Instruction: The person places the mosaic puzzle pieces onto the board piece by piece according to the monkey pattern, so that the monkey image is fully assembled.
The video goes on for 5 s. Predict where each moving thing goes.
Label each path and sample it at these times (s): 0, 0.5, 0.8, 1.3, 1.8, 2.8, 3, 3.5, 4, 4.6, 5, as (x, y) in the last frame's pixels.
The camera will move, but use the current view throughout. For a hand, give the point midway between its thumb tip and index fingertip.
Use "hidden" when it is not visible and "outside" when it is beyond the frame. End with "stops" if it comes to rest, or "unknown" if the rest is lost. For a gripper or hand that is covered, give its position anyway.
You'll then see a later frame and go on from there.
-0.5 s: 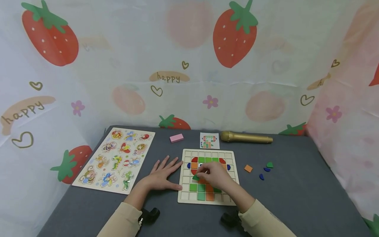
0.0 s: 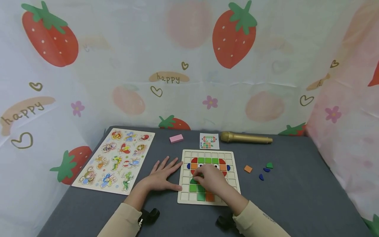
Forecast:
orange square tile: (248, 169) (248, 169) (248, 169) hidden hidden (247, 168) (246, 166) (235, 168) (217, 177) (194, 196) (192, 196)
right hand: (190, 174) (194, 173) (205, 169) (225, 164) (237, 160) (241, 167) (239, 165) (228, 166) (212, 172) (193, 188) (190, 189)

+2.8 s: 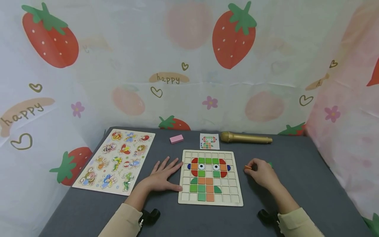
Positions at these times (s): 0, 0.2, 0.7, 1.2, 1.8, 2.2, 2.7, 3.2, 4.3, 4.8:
orange square tile: (248, 168) (246, 166) (235, 168) (217, 178) (195, 196) stops
right hand: (241, 166) (239, 165) (228, 166) (212, 172) (193, 188) (190, 190) (200, 182) (227, 165) (261, 162) (262, 164)

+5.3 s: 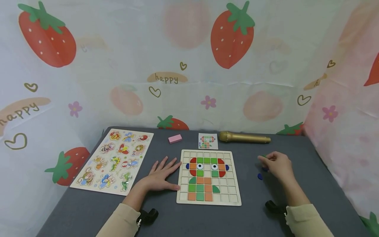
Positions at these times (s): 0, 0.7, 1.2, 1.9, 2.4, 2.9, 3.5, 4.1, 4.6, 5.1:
green quarter-circle tile: hidden (243, 161) (219, 172) (195, 187) (185, 193) (184, 195) stops
right hand: (254, 156) (236, 156) (215, 168) (193, 182) (184, 187) (182, 189) (184, 187) (206, 174) (239, 169) (250, 172)

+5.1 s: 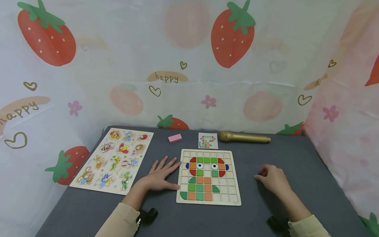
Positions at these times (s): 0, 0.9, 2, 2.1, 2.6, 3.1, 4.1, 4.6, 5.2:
blue semicircle tile: hidden hidden (203, 179) (200, 181) (189, 187) (182, 187) stops
right hand: (250, 172) (239, 171) (202, 172) (199, 174) (186, 180) (180, 181) (215, 162) (235, 156) (253, 164)

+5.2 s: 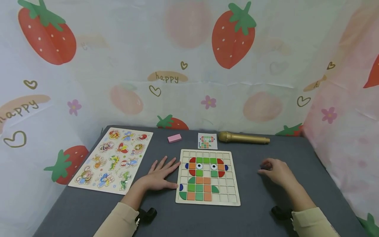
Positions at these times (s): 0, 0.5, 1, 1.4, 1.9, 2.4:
blue semicircle tile: hidden hidden (248, 163) (233, 162) (208, 171) (186, 179)
right hand: (252, 165) (255, 165) (241, 161) (228, 160) (204, 167) (186, 172)

